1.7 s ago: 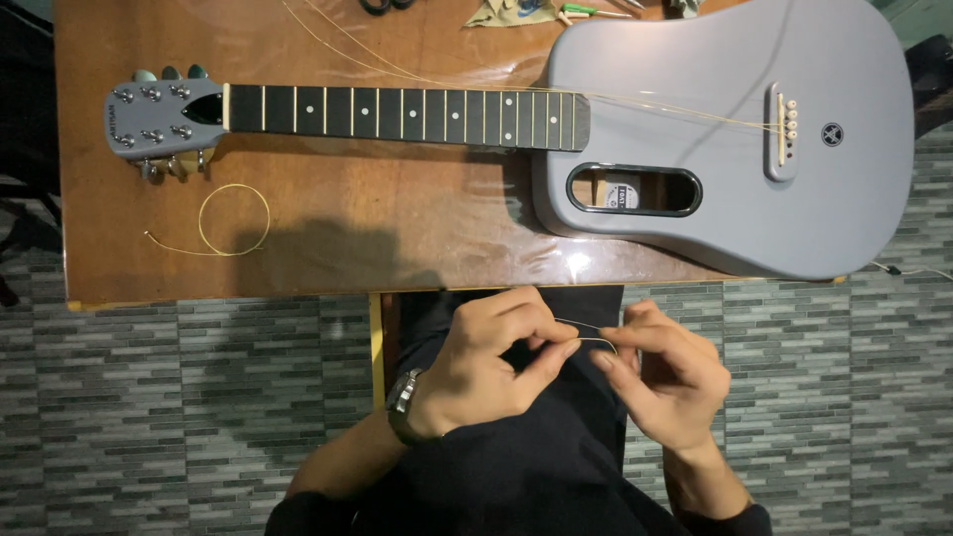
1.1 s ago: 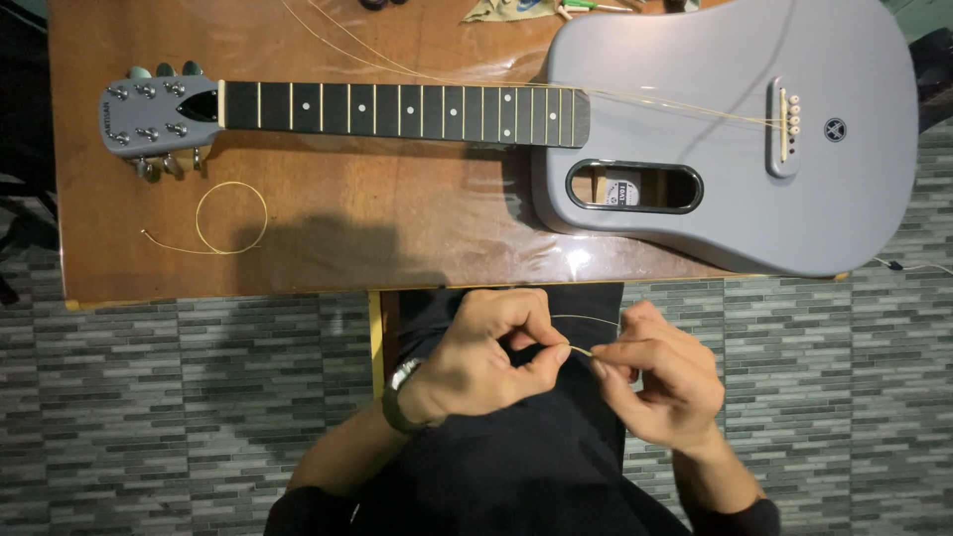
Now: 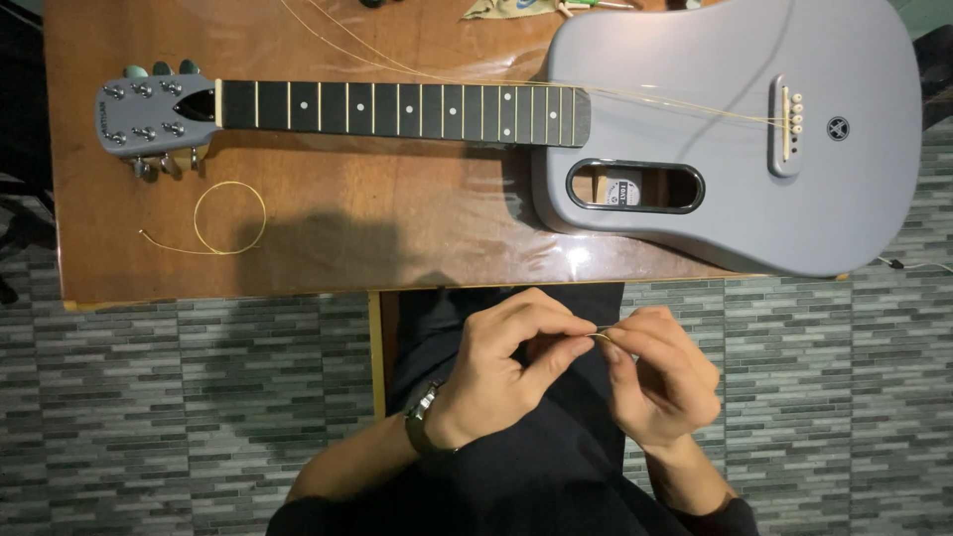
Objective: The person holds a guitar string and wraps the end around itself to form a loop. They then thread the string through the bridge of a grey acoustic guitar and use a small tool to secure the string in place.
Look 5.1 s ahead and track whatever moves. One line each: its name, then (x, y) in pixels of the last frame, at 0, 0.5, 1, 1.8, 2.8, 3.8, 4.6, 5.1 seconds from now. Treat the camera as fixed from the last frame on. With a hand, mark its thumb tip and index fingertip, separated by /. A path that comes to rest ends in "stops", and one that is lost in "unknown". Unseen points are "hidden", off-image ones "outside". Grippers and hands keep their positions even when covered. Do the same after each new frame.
coiled bronze guitar string: (599, 333) (600, 356) (593, 334) (585, 330) (593, 335) (595, 328) (567, 320) (530, 323)
left hand: (589, 342)/(590, 331) (591, 354)/(594, 356) (576, 329)/(577, 335) (569, 322)/(570, 327) (576, 324)/(579, 329) (590, 338)/(589, 328) (555, 288)/(566, 305) (508, 302)/(513, 323)
right hand: (608, 340)/(613, 334) (614, 357)/(605, 360) (600, 339)/(616, 340) (608, 332)/(592, 331) (603, 355)/(618, 316) (613, 333)/(614, 333) (609, 288)/(608, 284) (565, 326)/(566, 340)

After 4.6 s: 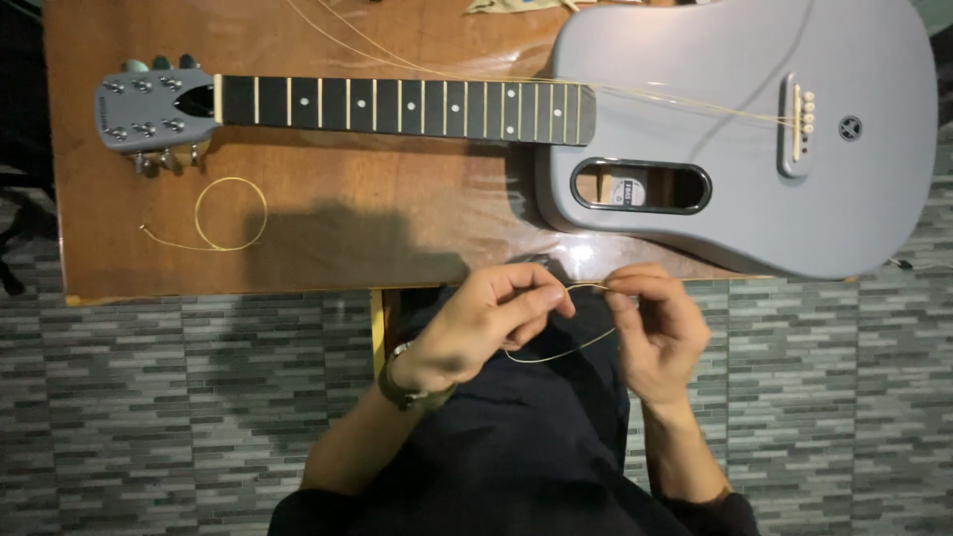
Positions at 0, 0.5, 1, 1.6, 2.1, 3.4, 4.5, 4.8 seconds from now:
coiled bronze guitar string: (569, 322) (532, 323) (556, 289) (580, 329) (823, 294) (552, 311) (558, 340) (559, 332)
left hand: (558, 290)/(568, 307) (509, 302)/(514, 324) (517, 278)/(538, 289) (558, 309)/(572, 325) (483, 247)/(468, 226) (535, 310)/(549, 265) (546, 328)/(564, 334) (561, 308)/(552, 337)
right hand: (612, 289)/(612, 286) (568, 327)/(568, 341) (596, 299)/(594, 279) (574, 302)/(562, 288) (891, 300)/(881, 291) (569, 307)/(557, 296) (588, 318)/(572, 324) (582, 312)/(563, 307)

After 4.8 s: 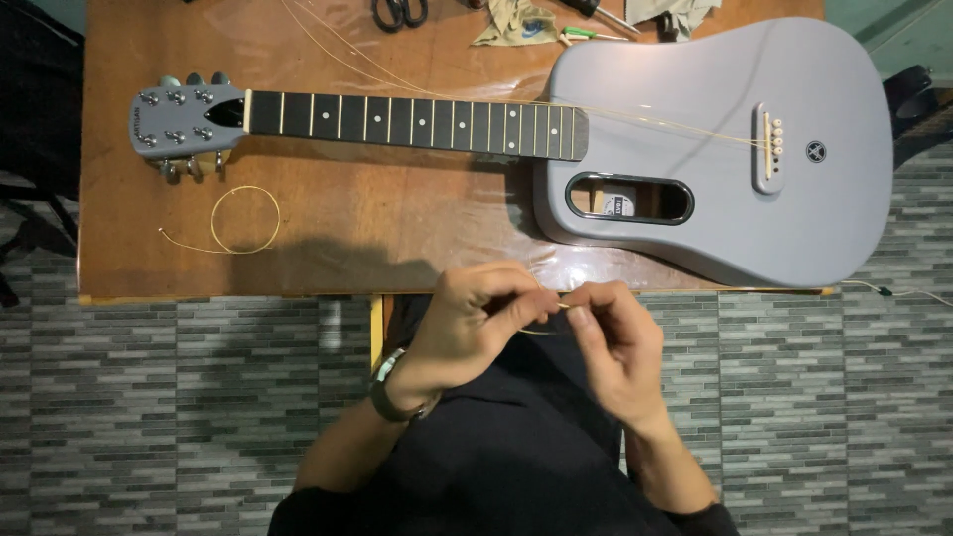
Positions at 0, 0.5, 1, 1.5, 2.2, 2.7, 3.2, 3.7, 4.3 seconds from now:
coiled bronze guitar string: (557, 317) (560, 320) (558, 322) (563, 321) (563, 307) (555, 328) (561, 327) (551, 360) (576, 329)
left hand: (559, 293)/(551, 319) (556, 304)/(563, 314) (551, 328)/(563, 283) (548, 300)/(548, 293) (552, 282)/(562, 280) (547, 309)/(565, 311) (563, 315)/(569, 310) (568, 328)/(573, 354) (561, 312)/(580, 301)
right hand: (577, 301)/(560, 298) (581, 303)/(566, 293) (589, 304)/(573, 299) (590, 307)/(591, 310) (595, 298)/(577, 288) (586, 299)/(571, 305) (576, 310)/(570, 313) (565, 344)/(561, 339) (595, 307)/(590, 305)

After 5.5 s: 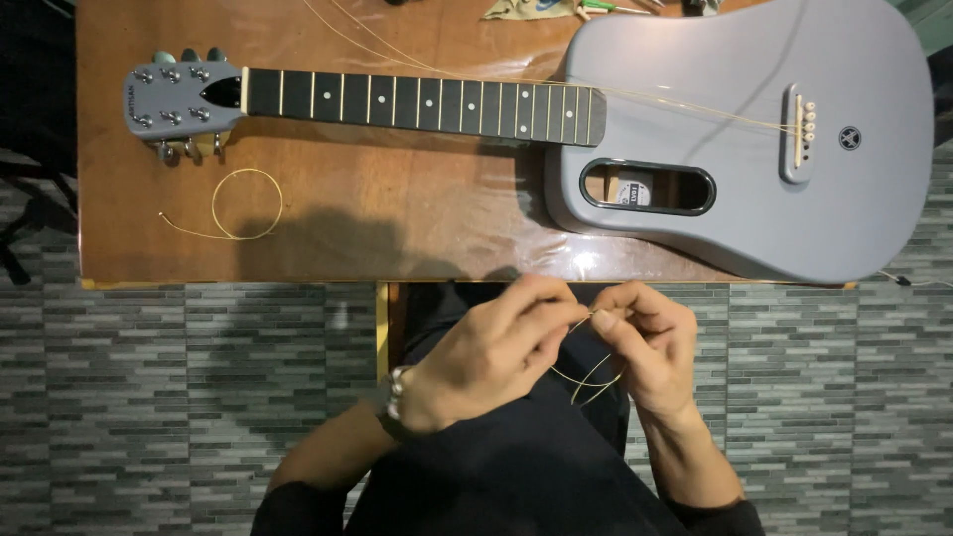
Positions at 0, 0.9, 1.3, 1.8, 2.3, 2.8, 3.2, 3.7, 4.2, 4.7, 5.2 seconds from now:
coiled bronze guitar string: (584, 351) (574, 361) (578, 367) (555, 377) (574, 377) (559, 389) (578, 378) (582, 329) (567, 292) (579, 311) (567, 318)
left hand: (561, 318)/(587, 306) (569, 337)/(574, 308) (565, 321)/(582, 330) (557, 351)/(554, 370) (568, 355)/(553, 293) (563, 367)/(565, 376) (566, 380)/(569, 308) (573, 334)/(575, 327) (483, 231)/(489, 261) (582, 295)/(588, 322) (559, 272)/(568, 305)
right hand: (599, 310)/(591, 313) (601, 320)/(591, 316) (586, 319)/(579, 322) (591, 361)/(563, 343) (600, 334)/(595, 337) (581, 369)/(579, 364) (598, 347)/(600, 340) (593, 334)/(594, 325) (609, 305)/(599, 288) (570, 333)/(564, 325) (586, 295)/(575, 288)

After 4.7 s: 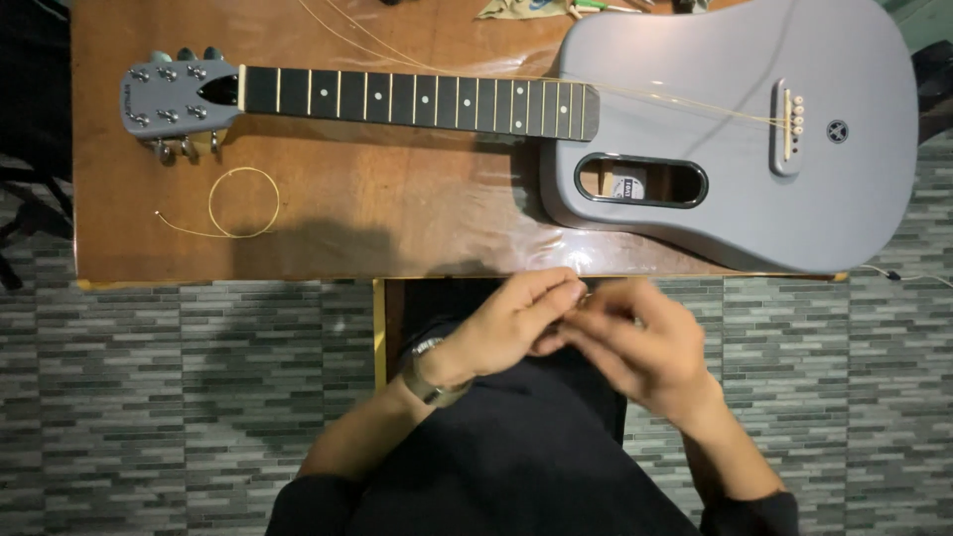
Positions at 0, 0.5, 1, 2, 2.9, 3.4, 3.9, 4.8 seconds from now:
coiled bronze guitar string: (578, 301) (566, 307) (520, 234) (568, 292) (557, 297) (560, 294) (561, 298) (567, 293)
left hand: (581, 285)/(587, 312) (558, 263)/(567, 295) (491, 207)/(514, 231) (545, 241)/(548, 270) (549, 253)/(553, 289) (550, 246)/(544, 295) (561, 258)/(545, 308) (563, 265)/(577, 250)
right hand: (570, 322)/(564, 313) (585, 284)/(574, 277) (567, 319)/(554, 306) (601, 271)/(583, 267) (578, 278)/(565, 300) (578, 282)/(600, 253) (572, 284)/(566, 282) (591, 270)/(586, 257)

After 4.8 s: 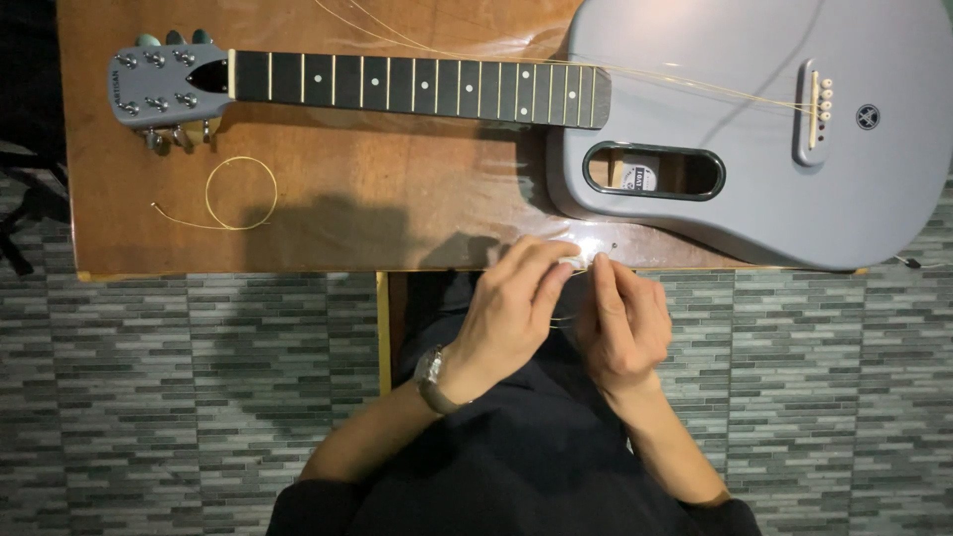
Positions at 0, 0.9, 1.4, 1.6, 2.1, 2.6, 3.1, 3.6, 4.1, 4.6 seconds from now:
left hand: (569, 264)/(584, 247) (566, 264)/(549, 300) (562, 251)/(554, 293) (567, 261)/(560, 299) (573, 278)/(582, 256) (562, 254)/(565, 286) (569, 270)/(575, 260) (555, 250)/(548, 284) (567, 269)/(552, 288) (559, 256)/(554, 289)
right hand: (598, 267)/(593, 254) (588, 276)/(575, 299) (579, 277)/(622, 249) (586, 272)/(578, 257) (578, 280)/(574, 300) (584, 267)/(606, 250) (583, 271)/(568, 285) (573, 269)/(573, 254) (572, 278)/(561, 298) (582, 275)/(576, 263)

